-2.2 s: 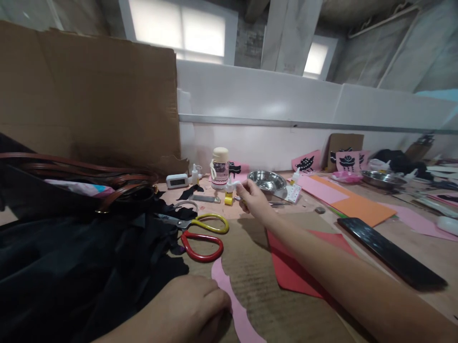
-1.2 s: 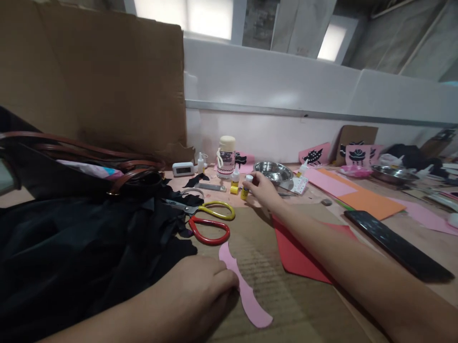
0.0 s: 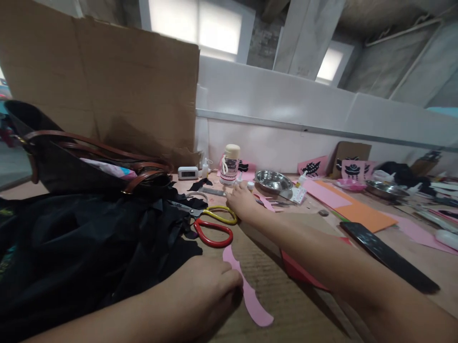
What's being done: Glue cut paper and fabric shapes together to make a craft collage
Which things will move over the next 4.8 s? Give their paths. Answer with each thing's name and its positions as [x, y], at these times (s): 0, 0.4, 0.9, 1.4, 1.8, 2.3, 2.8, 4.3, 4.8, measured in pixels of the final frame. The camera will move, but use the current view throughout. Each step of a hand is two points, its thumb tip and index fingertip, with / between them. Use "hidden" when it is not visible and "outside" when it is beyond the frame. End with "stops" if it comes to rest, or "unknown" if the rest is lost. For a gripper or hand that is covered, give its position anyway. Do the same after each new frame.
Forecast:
yellow glue stick cap: [248, 183] [255, 174] [251, 182] stops
red paper sheet with small black patch: [315, 265] [315, 265] [315, 265] [315, 265] [315, 265] [315, 265] [315, 265] [309, 273] [307, 268]
left hand: [232, 290]/[233, 297] [233, 288]/[233, 300] [234, 286]/[231, 302] [236, 284]/[236, 302] [235, 286]/[238, 302] [234, 284]/[239, 289] [230, 272]/[239, 260] [233, 269]/[230, 275] [255, 320]/[245, 304]
right hand: [223, 203]/[222, 194] [250, 175]/[251, 169] [247, 182]/[247, 178] [247, 188]/[247, 182] [246, 187]/[247, 179] [303, 239]/[288, 226] [320, 261]/[310, 251] [324, 313]/[300, 272] [274, 325]/[278, 304]

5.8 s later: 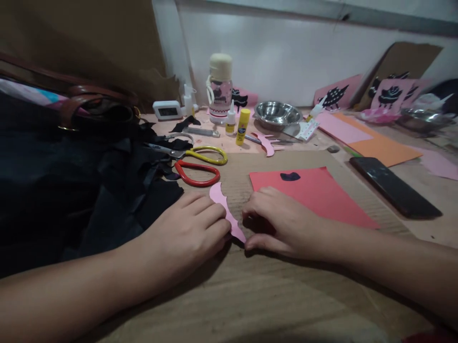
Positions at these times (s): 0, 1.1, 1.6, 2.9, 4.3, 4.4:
wavy pink and black cutout: [228, 213] [225, 206] [259, 280] [252, 194] [245, 206] [246, 208]
red paper sheet with small black patch: [306, 198] [249, 251] [243, 237] [254, 238] stops
left hand: [228, 230]/[224, 234] [209, 204]/[201, 225] [221, 245]/[206, 279] [221, 186]/[219, 173] [228, 201]/[213, 213] unknown
right hand: [239, 252]/[248, 228] [278, 235]/[265, 195] [276, 262]/[252, 208] [291, 199]/[285, 211] [262, 197]/[278, 204] [262, 199]/[276, 201]

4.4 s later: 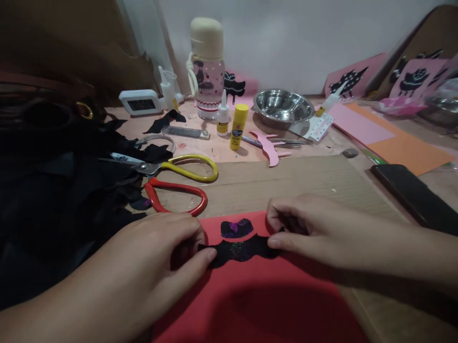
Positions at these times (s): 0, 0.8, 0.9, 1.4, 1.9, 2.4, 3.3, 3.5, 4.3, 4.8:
right hand: [264, 242]/[283, 242] [270, 233]/[281, 235] [268, 234]/[280, 237] [262, 233]/[276, 235] [261, 232]/[274, 237] [262, 233]/[275, 236] [260, 233]/[275, 237] [263, 235]/[275, 236] [261, 230]/[275, 237] [260, 230]/[274, 238]

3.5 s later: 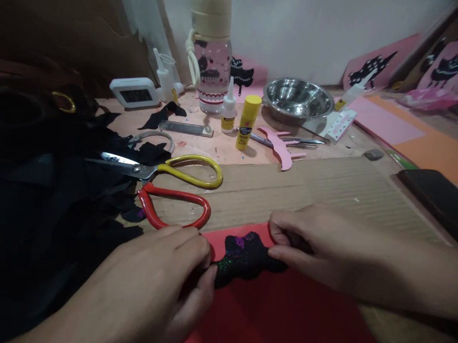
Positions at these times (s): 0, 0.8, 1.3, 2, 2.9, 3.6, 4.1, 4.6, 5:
wavy pink and black cutout: [245, 266] [246, 265] [246, 266] [247, 267] [251, 277] stops
left hand: [200, 263]/[194, 284] [196, 265]/[195, 281] [197, 264]/[192, 278] [185, 272]/[234, 263] [221, 276]/[239, 245] [209, 301]/[271, 297] unknown
right hand: [274, 250]/[287, 254] [272, 248]/[289, 258] [272, 248]/[288, 259] [271, 249]/[287, 261] outside/[250, 261] outside/[259, 275] outside/[278, 264] outside/[260, 260] outside/[256, 267]

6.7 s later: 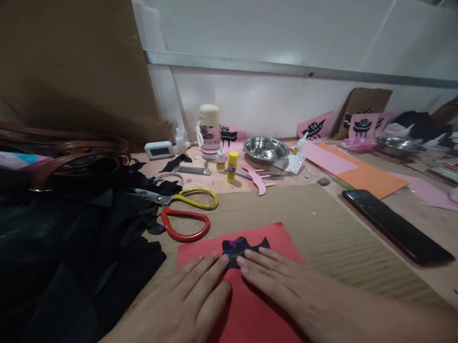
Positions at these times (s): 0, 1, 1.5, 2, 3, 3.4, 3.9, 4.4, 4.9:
left hand: [211, 329]/[225, 287] [179, 301]/[214, 273] [206, 311]/[227, 288] [215, 307]/[225, 313] [219, 300]/[234, 266] [219, 308]/[226, 274] [222, 311]/[228, 283] [205, 308]/[225, 294] [214, 301]/[223, 283]
right hand: outside/[240, 276] [286, 321]/[254, 264] [306, 287]/[305, 313] [297, 288]/[259, 273] outside/[237, 259] [268, 341]/[244, 255] [272, 336]/[246, 263] [276, 327]/[245, 285] [276, 312]/[247, 291]

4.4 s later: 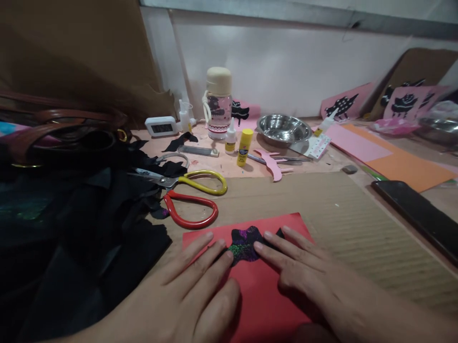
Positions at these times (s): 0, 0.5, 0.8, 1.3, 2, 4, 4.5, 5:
left hand: [214, 305]/[234, 288] [223, 294]/[233, 275] [228, 289]/[242, 271] [226, 293]/[242, 264] [222, 290]/[241, 263] unknown
right hand: [287, 320]/[255, 275] [288, 306]/[257, 282] [283, 332]/[260, 274] [274, 329]/[266, 268] [279, 339]/[257, 242] [272, 257]/[276, 266] [261, 246]/[272, 255] [305, 295]/[303, 294]

